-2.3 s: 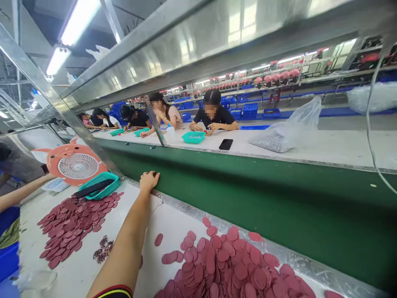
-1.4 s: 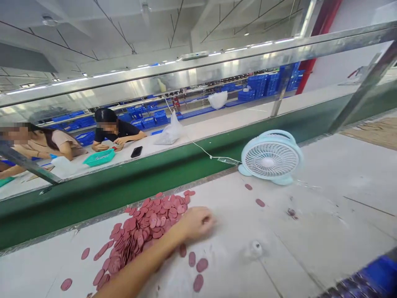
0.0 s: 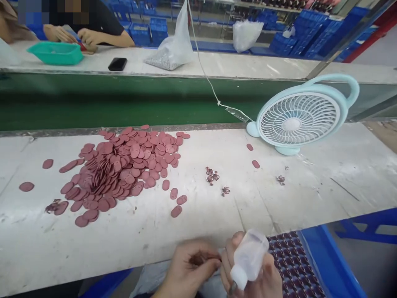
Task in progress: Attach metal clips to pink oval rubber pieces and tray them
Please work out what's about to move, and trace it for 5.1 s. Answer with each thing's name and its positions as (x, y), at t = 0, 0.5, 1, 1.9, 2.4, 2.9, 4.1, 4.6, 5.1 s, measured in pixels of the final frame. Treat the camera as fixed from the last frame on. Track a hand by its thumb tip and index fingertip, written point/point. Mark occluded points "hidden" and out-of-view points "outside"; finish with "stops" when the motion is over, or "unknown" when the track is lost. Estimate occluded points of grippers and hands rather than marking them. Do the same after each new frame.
clear plastic glue bottle: (249, 257) hidden hidden (242, 275) (246, 278) (244, 278) (259, 198) stops
pink oval rubber piece: (197, 259) (202, 256) (208, 252) (205, 254) (204, 254) (204, 254) (183, 245) (193, 247) (194, 249)
small metal clip: (225, 191) (225, 191) (225, 191) (225, 191) (225, 191) (225, 191) (219, 189) (207, 256) (203, 248)
left hand: (219, 260)/(218, 263) (212, 271)/(225, 259) (203, 256)/(206, 245) (199, 253)/(201, 246) (198, 253)/(202, 246) (199, 253)/(202, 246) (178, 243)/(183, 236) (189, 248)/(192, 241) (191, 250)/(192, 256)

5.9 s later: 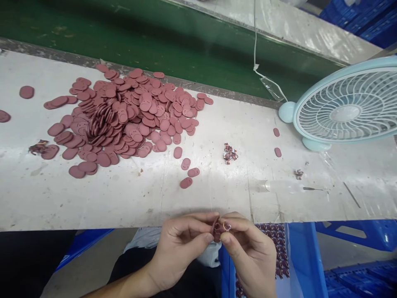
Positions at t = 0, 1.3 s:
pink oval rubber piece: (216, 229) (277, 259)
small metal clip: (223, 228) (283, 258)
left hand: (215, 234)/(216, 231) (190, 195)/(192, 184)
right hand: (222, 233)/(223, 226) (280, 264)/(282, 258)

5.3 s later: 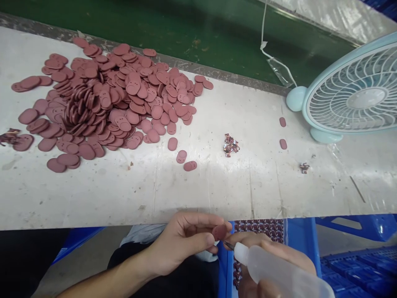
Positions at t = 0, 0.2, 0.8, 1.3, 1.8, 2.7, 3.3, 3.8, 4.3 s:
clear plastic glue bottle: (282, 273) (308, 233) (287, 181) stops
pink oval rubber piece: (219, 232) (216, 232) (193, 220) (187, 219) (190, 215) (202, 222) (206, 226) (212, 227) (216, 229)
small metal clip: hidden hidden hidden (223, 171) (225, 177) (213, 224) (211, 228) (219, 223) (222, 227)
left hand: (218, 237)/(224, 222) (215, 236)/(222, 221) (191, 221)/(198, 207) (184, 220)/(193, 205) (187, 216)/(194, 203) (201, 233)/(204, 217) (207, 235)/(209, 239) (210, 238)/(211, 241) (213, 238)/(212, 240)
right hand: (269, 275)/(262, 244) (315, 232)/(291, 213) (246, 173)/(242, 164) (231, 172)/(228, 171) (228, 181)/(225, 179) (213, 230)/(212, 216) (210, 237)/(209, 228) (220, 229)/(218, 222) (222, 236)/(224, 230)

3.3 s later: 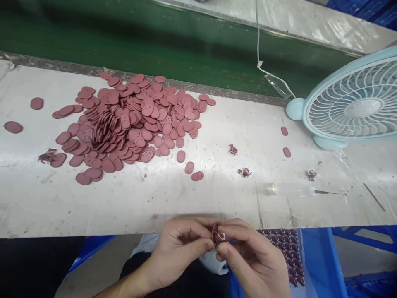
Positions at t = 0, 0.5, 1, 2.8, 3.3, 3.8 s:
pink oval rubber piece: (215, 234) (221, 235) (225, 237) (276, 295) (274, 292) hidden
pink oval rubber piece: (197, 176) (197, 176) (197, 176) hidden (198, 220) (207, 224)
small metal clip: (220, 236) (227, 231) (231, 235) (276, 294) (274, 291) hidden
right hand: (220, 244)/(218, 236) (228, 238)/(227, 231) (231, 244)/(232, 237) (276, 297)/(277, 296) (272, 291)/(274, 292) (298, 271)/(295, 269)

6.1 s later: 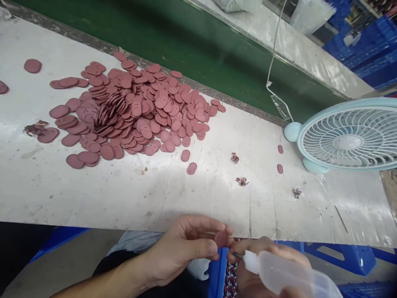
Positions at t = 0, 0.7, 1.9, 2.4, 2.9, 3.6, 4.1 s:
clear plastic glue bottle: (285, 239) (283, 206) stops
pink oval rubber piece: (221, 239) (207, 232) (204, 231) (215, 239) (217, 238) (220, 237) (220, 237)
small metal clip: (242, 181) (242, 181) (220, 208) (220, 244) (220, 236) (219, 232) (219, 232)
left hand: (223, 248)/(225, 229) (208, 236)/(209, 220) (204, 231)/(205, 218) (215, 249)/(212, 232) (219, 247)/(210, 244) (216, 246)/(210, 248) (216, 243)/(209, 246)

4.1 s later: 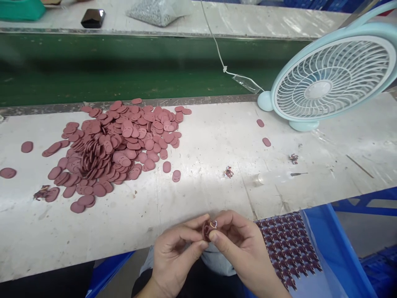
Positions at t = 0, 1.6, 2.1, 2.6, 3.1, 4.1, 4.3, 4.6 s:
clear plastic glue bottle: (272, 178) (272, 178) (272, 178) (272, 178) (270, 176) (271, 273) (270, 273) (266, 274)
pink oval rubber piece: (207, 230) outside outside hidden hidden hidden hidden hidden
pink oval rubber piece: (176, 175) hidden hidden (204, 233) (213, 248) stops
small metal clip: (212, 226) outside outside hidden hidden hidden hidden hidden
right hand: (211, 232)/(213, 231) outside outside/(289, 297) (309, 264)/(296, 259) (278, 176)/(266, 171) (252, 297)/(243, 234) (255, 293)/(247, 233) (261, 284)/(259, 248)

